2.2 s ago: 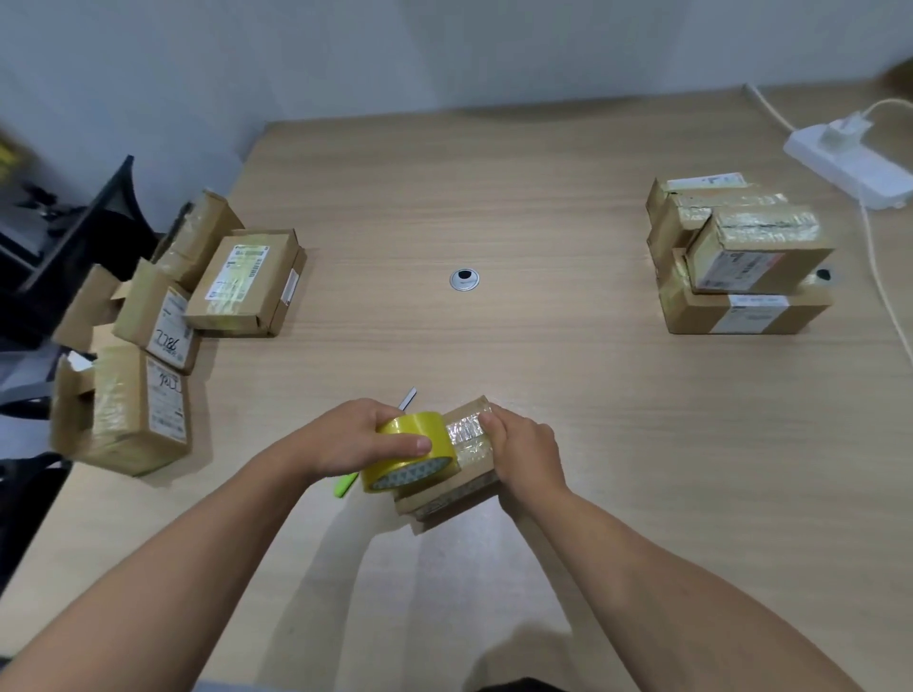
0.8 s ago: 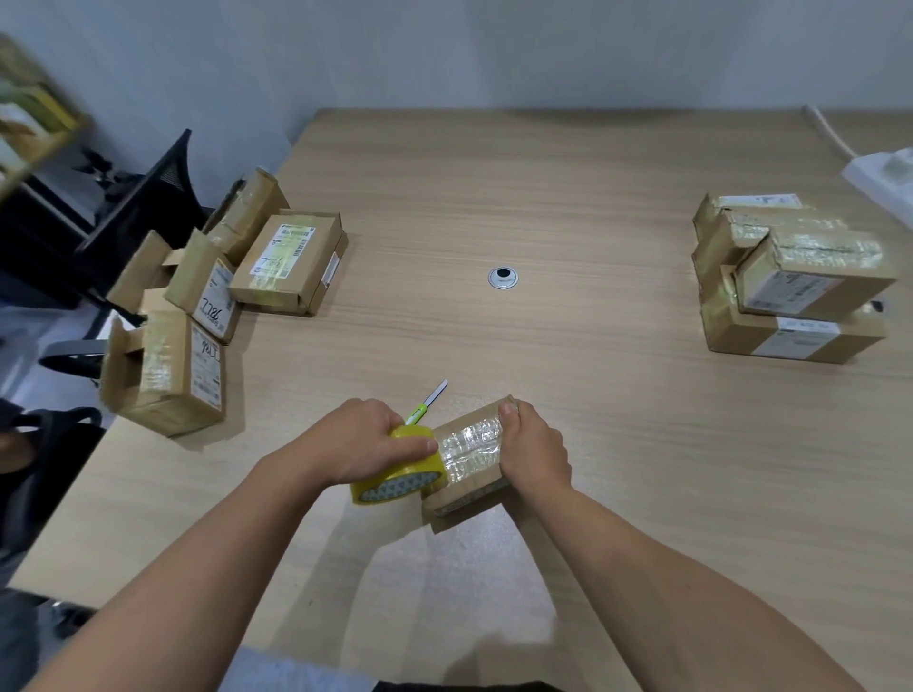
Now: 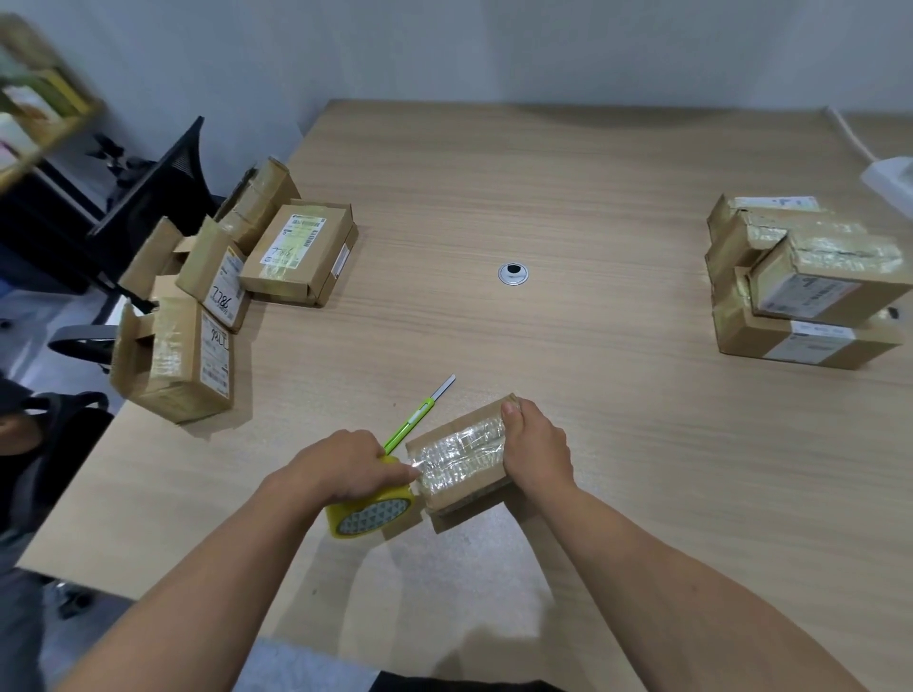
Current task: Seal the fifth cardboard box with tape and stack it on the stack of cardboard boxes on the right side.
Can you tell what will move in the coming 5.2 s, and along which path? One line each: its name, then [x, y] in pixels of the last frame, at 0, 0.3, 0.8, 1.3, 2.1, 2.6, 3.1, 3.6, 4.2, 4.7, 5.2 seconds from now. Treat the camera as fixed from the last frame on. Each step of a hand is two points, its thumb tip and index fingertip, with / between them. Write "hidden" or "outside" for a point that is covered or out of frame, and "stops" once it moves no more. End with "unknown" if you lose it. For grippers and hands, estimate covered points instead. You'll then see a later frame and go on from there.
small taped cardboard box: [464, 461] [463, 460] [476, 448] [497, 426] [503, 444] [517, 445] [518, 449] [518, 443] [518, 429] [513, 426] [508, 426]
yellow tape roll: [372, 505] [379, 504] [395, 474] [431, 403] [511, 390] [536, 391] [540, 398] [504, 401] [461, 402] [429, 414] [416, 418]
left hand: [419, 466]/[375, 479] [419, 467]/[380, 484] [429, 448]/[397, 469] [431, 380]/[420, 402] [524, 366]/[494, 390] [554, 362]/[518, 387] [553, 372]/[516, 400] [521, 372]/[482, 403] [491, 374]/[450, 397] [470, 385]/[423, 404] [460, 392]/[418, 405]
right hand: [511, 399]/[504, 419] [514, 400]/[504, 422] [538, 399]/[521, 427] [560, 404]/[533, 412] [566, 391]/[549, 397] [555, 386]/[549, 370] [554, 407]/[541, 374] [556, 391]/[553, 373] stops

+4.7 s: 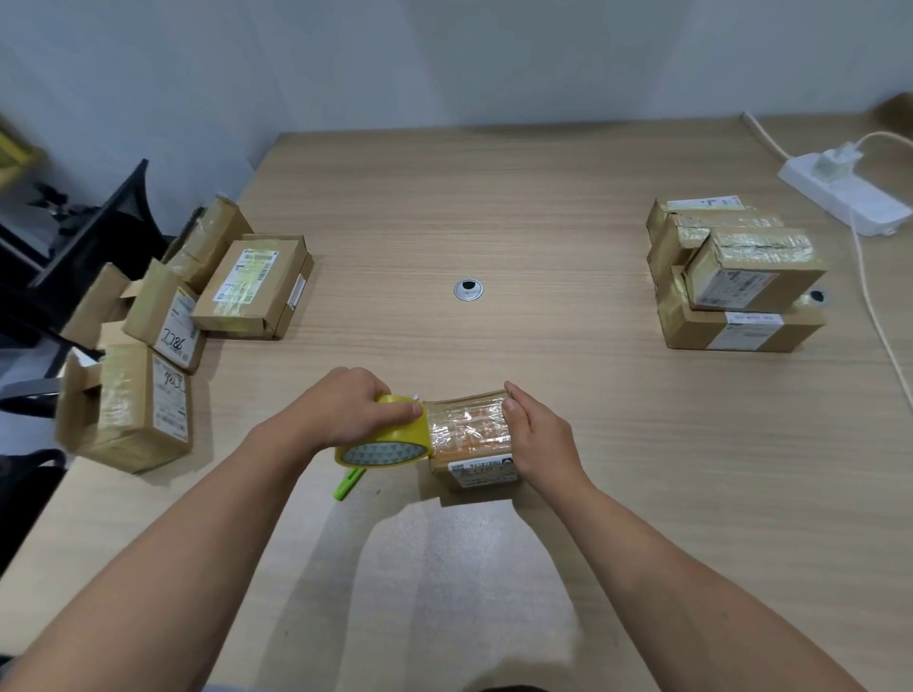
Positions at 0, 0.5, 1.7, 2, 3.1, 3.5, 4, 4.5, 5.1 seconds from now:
small taped cardboard box: [472, 439] [468, 440] [470, 430] [483, 429] [473, 453] [457, 465] stops
yellow tape roll: [385, 437] [374, 442] [386, 427] [411, 415] [477, 402] [478, 412] [477, 416] [425, 427] [424, 427]
left hand: [423, 403]/[380, 427] [416, 412]/[375, 429] [407, 395]/[380, 417] [423, 388]/[411, 408] [489, 380]/[473, 396] [495, 388]/[477, 410] [495, 393]/[469, 416] [453, 400]/[431, 422] [456, 389]/[426, 414]
right hand: [509, 400]/[506, 383] [508, 400]/[505, 383] [513, 392]/[500, 388] [536, 395]/[519, 388] [528, 404]/[520, 393] [500, 414]/[489, 398] [507, 424]/[492, 392] [507, 417]/[493, 390] [488, 405]/[484, 402]

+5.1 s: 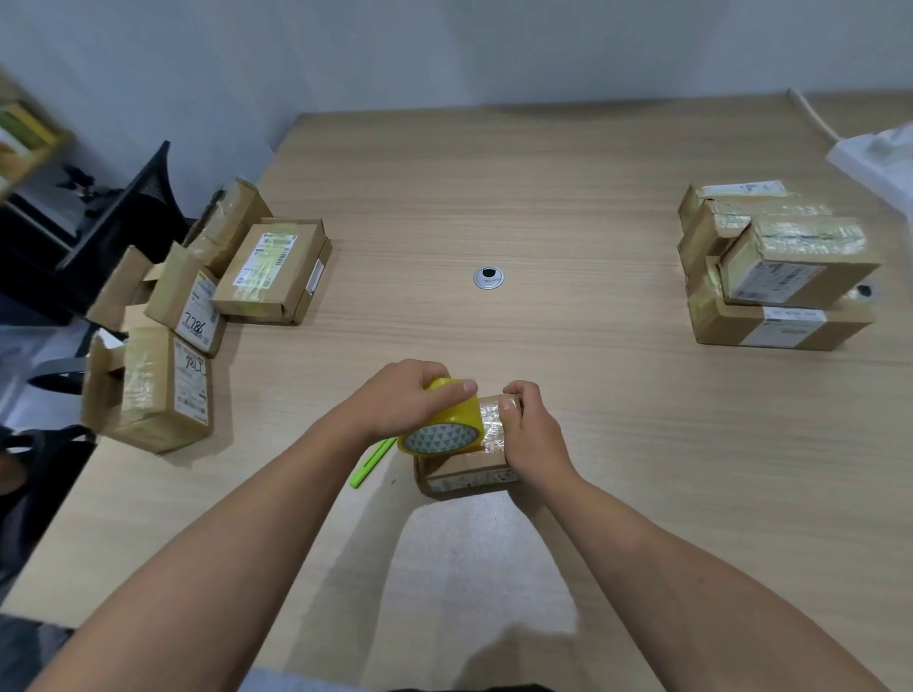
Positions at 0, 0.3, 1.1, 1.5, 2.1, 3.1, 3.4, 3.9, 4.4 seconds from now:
small taped cardboard box: [472, 459] [483, 454] [490, 443] [484, 444] [484, 447] [498, 445] stops
yellow tape roll: [442, 421] [470, 415] [421, 424] [396, 438] [400, 458] [431, 460] [424, 454] [412, 451] [412, 451]
green utility knife: [381, 451] [381, 451] [381, 451] [381, 451] [381, 451] [381, 451] [381, 451] [376, 415] [352, 377]
left hand: [476, 383]/[444, 407] [483, 378]/[449, 408] [451, 392]/[412, 415] [431, 404]/[393, 425] [428, 435]/[395, 455] [433, 423]/[423, 442] [414, 404]/[414, 435] [374, 449]/[380, 443] [379, 399]/[380, 402]
right hand: [507, 399]/[503, 395] [531, 401]/[521, 393] [537, 402]/[524, 390] [531, 402]/[518, 390] [531, 404]/[519, 394] [548, 404]/[537, 395] stops

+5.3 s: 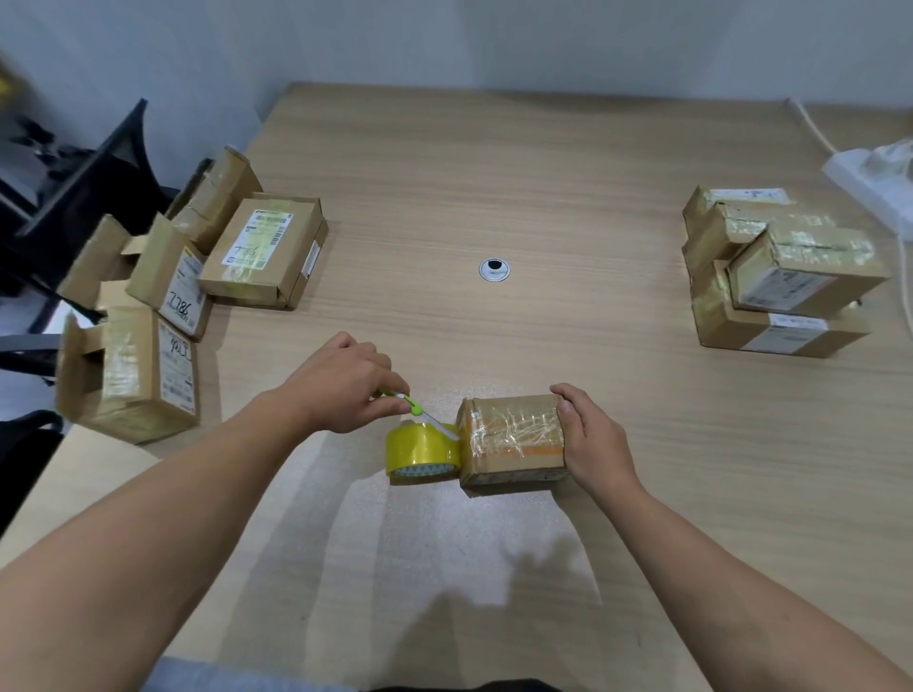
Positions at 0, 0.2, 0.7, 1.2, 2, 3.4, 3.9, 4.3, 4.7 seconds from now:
yellow tape roll: [424, 449] [424, 449] [424, 449] [424, 449] [423, 450] [401, 472] [358, 452] [301, 452] [290, 449]
green utility knife: [405, 401] [409, 401] [403, 388] [372, 432] [363, 460] stops
left hand: [414, 405]/[407, 392] [414, 400]/[414, 389] [409, 385]/[397, 380] [364, 437]/[358, 432] [440, 431]/[455, 422] [408, 424]/[410, 427] [333, 418]/[350, 392] [300, 442]/[317, 434] [281, 476]/[290, 480]
right hand: [565, 404]/[553, 392] [566, 404]/[552, 391] [566, 405]/[553, 390] [566, 405]/[554, 391] [566, 404]/[553, 390] [428, 421]/[428, 397] [375, 398]/[372, 407] [317, 396]/[314, 408] [327, 376]/[323, 385]

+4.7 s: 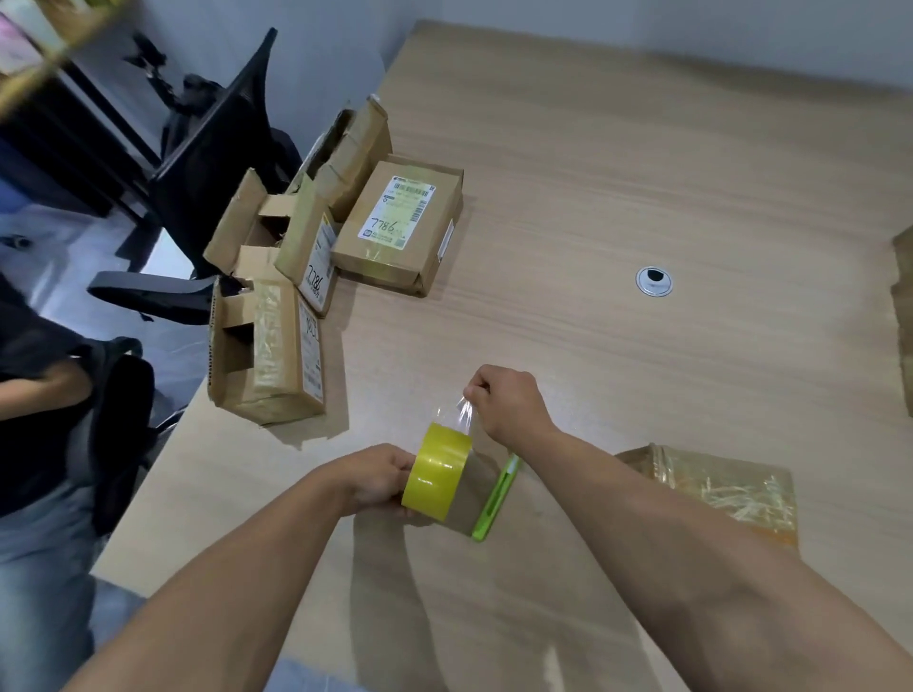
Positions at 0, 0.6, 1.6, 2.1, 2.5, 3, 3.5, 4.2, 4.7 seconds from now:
small taped cardboard box: [718, 495] [718, 495] [718, 495] [718, 495] [695, 504] [699, 498] [692, 498] [699, 499] [688, 496]
yellow tape roll: [438, 471] [437, 472] [440, 447] stops
left hand: [418, 492]/[436, 505] [409, 489]/[413, 509] [430, 359]/[435, 373] [615, 432]/[619, 452] [674, 433]/[665, 454] [726, 478]/[635, 429] [674, 464]/[633, 422] [722, 499]/[648, 431] [667, 497]/[632, 439]
right hand: [474, 389]/[471, 399] [464, 405]/[466, 380] [505, 388]/[502, 387] [686, 414]/[664, 406] [770, 460]/[767, 435] [741, 480]/[790, 452] [757, 484]/[777, 450] [734, 487]/[793, 453] [760, 490]/[794, 453]

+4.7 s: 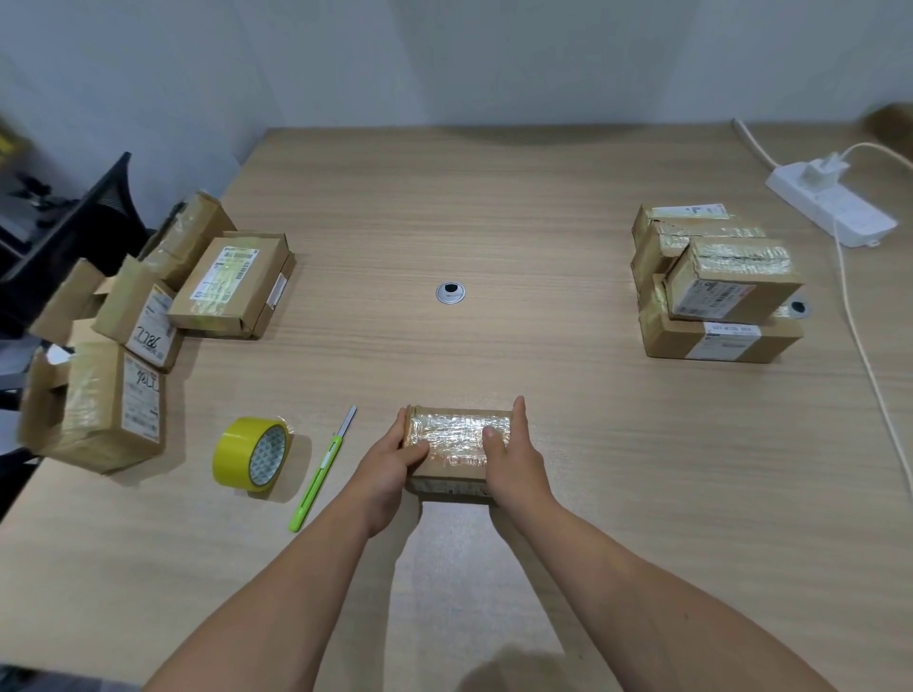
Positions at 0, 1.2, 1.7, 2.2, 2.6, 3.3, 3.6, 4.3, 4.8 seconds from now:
small taped cardboard box: [456, 449] [457, 451] [460, 452] [453, 438] [462, 435] [436, 437] [437, 438] [438, 433] [443, 428]
left hand: [427, 450]/[409, 413] [413, 420]/[402, 407] [445, 409]/[418, 410] [398, 411]/[413, 410] [405, 415]/[402, 398] [411, 405]/[418, 403] [403, 408]/[423, 403] [415, 418]/[422, 399] [405, 411]/[424, 396]
right hand: [488, 426]/[521, 394] [504, 418]/[487, 415] [479, 414]/[495, 413] [506, 393]/[511, 384] [492, 386]/[479, 399] [449, 400]/[455, 404] [466, 396]/[461, 397] [451, 410]/[485, 380] [489, 396]/[491, 385]

